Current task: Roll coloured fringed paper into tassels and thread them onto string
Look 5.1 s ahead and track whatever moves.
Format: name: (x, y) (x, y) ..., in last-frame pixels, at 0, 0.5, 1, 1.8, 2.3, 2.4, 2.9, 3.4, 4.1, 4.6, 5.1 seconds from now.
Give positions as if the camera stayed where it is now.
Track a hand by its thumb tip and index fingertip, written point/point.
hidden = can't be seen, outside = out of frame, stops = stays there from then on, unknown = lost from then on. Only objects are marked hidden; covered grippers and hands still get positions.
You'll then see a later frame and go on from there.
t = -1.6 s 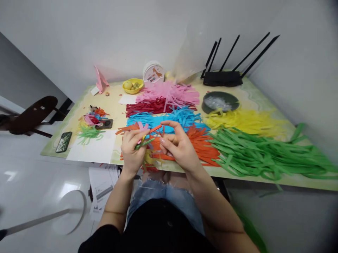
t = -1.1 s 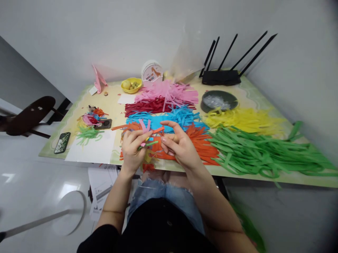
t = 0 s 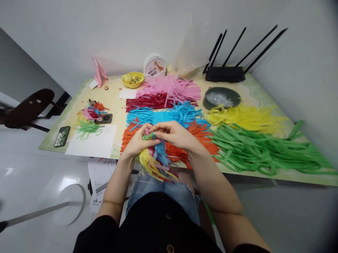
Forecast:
multicoloured paper tassel bunch: (153, 156) (153, 150) (153, 148) (152, 147) (153, 146) (153, 146) (150, 145) (134, 141) (148, 141) (94, 160) (121, 155)
needle with white string: (170, 125) (156, 130) (158, 129) (158, 131) (162, 132) (163, 132) (194, 122) (215, 117) (188, 145) (182, 151) (206, 132)
dark grey bowl of clear beads: (222, 99) (222, 99) (222, 99) (222, 99) (222, 99) (222, 99) (222, 99) (222, 94) (179, 99) (87, 136) (81, 133)
left hand: (163, 143)/(151, 134) (158, 132)/(151, 133) (159, 133)/(153, 133) (155, 132)/(151, 132) (154, 136)/(160, 133) (157, 136)/(161, 135) (155, 128)/(154, 125) (130, 125)/(129, 125) (147, 122)/(144, 118) (77, 146)/(77, 147) unknown
right hand: (152, 135)/(151, 138) (152, 125)/(154, 127) (156, 127)/(157, 127) (158, 134)/(163, 131) (162, 129)/(164, 125) (162, 129)/(164, 127) (197, 112)/(199, 112) (235, 91)/(239, 93) (198, 100)/(198, 106) (159, 129)/(165, 124) (213, 126)/(209, 125)

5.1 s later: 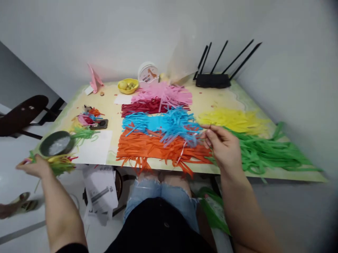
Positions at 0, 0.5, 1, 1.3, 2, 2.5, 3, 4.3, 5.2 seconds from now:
multicoloured paper tassel bunch: (118, 162) (160, 153) (161, 149) (161, 149) (161, 153) (162, 157) (158, 149) (160, 149) (161, 152)
needle with white string: (198, 136) (175, 136) (170, 140) (170, 140) (190, 127) (177, 131) (167, 135) (166, 137) (169, 143)
dark grey bowl of clear beads: (77, 141) (64, 136) stops
right hand: (204, 130)/(201, 129) (173, 135)/(171, 133) (169, 141)/(173, 140) (169, 139)/(174, 138) (194, 116)/(193, 118) (156, 138)/(156, 140) (166, 132)/(163, 121) (163, 137)/(160, 129) (165, 137)/(164, 137)

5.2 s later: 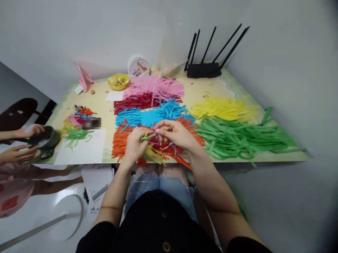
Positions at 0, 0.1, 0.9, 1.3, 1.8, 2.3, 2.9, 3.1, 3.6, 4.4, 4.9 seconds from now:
multicoloured paper tassel bunch: (152, 147) (152, 148) (149, 144) (150, 147) (148, 142) (150, 142) (156, 142) (152, 139) (152, 141) (152, 142) (144, 144)
needle with white string: (158, 137) (159, 138) (173, 126) (165, 127) (155, 129) (154, 129) (172, 119) (176, 118) (157, 128) (186, 114) (189, 113)
dark grey bowl of clear beads: (44, 139) (44, 139) (44, 139) (44, 139) (44, 139) (44, 139) (44, 139) (44, 139) (44, 139) (44, 139) (97, 139)
left hand: (150, 135)/(155, 135) (150, 136)/(156, 135) (147, 127)/(150, 127) (155, 132)/(154, 135) (148, 128)/(148, 126) (149, 130)/(151, 128) (154, 133)/(155, 131) (147, 127)/(148, 124) (152, 127)/(155, 126) (150, 138)/(150, 136) (89, 146)/(82, 144)
right hand: (154, 132)/(154, 131) (155, 130)/(157, 131) (173, 106)/(175, 108) (152, 129)/(151, 129) (154, 126)/(158, 125) (153, 126)/(154, 121) (175, 109)/(175, 112) (179, 107)/(181, 108) (156, 129)/(158, 122) (199, 103)/(199, 106) (212, 102)/(213, 104)

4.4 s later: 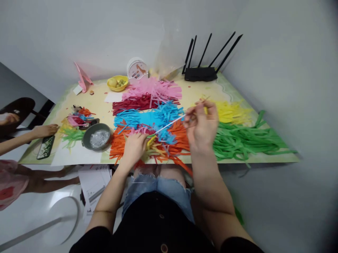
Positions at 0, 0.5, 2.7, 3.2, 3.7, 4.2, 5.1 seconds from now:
multicoloured paper tassel bunch: (151, 143) (142, 145) (142, 145) (142, 145) (142, 145) (142, 145) hidden
multicoloured paper tassel bunch: (75, 124) (75, 124) (75, 124) (75, 124) (75, 119) (79, 119) (129, 127)
needle with white string: (184, 116) (187, 114) hidden hidden (177, 128) (176, 126) (147, 114)
dark grey bowl of clear beads: (97, 137) (97, 139) (189, 96) stops
left hand: (148, 139)/(149, 137) (87, 147)/(80, 145) (80, 139)/(84, 138) (80, 134)/(84, 130) (88, 122)/(92, 120) (93, 116)/(93, 112) (138, 112)/(135, 113)
right hand: (196, 105)/(196, 108) (208, 104)/(209, 106) unknown

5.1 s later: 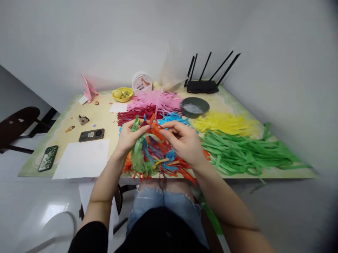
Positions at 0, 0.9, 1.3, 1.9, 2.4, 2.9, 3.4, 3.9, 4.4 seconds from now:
multicoloured paper tassel bunch: (144, 143) (155, 152) (155, 151) (156, 156) (154, 159) (152, 157) (154, 160) (158, 161) (155, 159)
needle with white string: (161, 129) (169, 142) (168, 140) (189, 126) (161, 130) (157, 140) (159, 141) (164, 139) (187, 122)
left hand: (150, 126)/(146, 126) (157, 135)/(157, 135) (157, 139)/(160, 134) (159, 140)/(160, 138) (161, 140)/(153, 137) (155, 135)/(153, 129) (155, 137)/(155, 132) (165, 143)/(154, 140) (158, 138)/(151, 137)
right hand: (160, 131)/(160, 132) (169, 142)/(174, 137) (167, 140)/(164, 127) (199, 118)/(198, 121) (156, 131)/(159, 131) (157, 143)/(154, 128) (158, 145)/(156, 129) (163, 139)/(164, 138) (204, 110)/(203, 113)

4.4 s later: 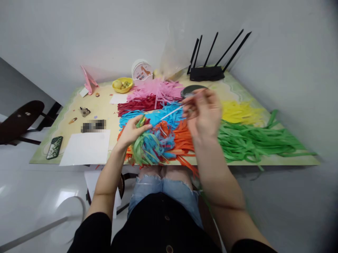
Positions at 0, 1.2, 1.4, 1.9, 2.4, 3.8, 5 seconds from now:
needle with white string: (181, 107) (148, 125) (150, 124) (153, 123) (182, 104) (141, 121) (151, 124)
left hand: (153, 124)/(147, 124) (148, 123)/(144, 118) (149, 125)/(145, 121) (148, 128)/(149, 128) (151, 126)/(149, 124) (141, 122)/(144, 106) (145, 121)/(144, 122)
right hand: (196, 92)/(196, 96) (149, 125)/(153, 121) (149, 124)/(153, 120) (151, 121)/(151, 118) (202, 87)/(204, 92) (141, 119)/(142, 120) (151, 126)/(153, 119)

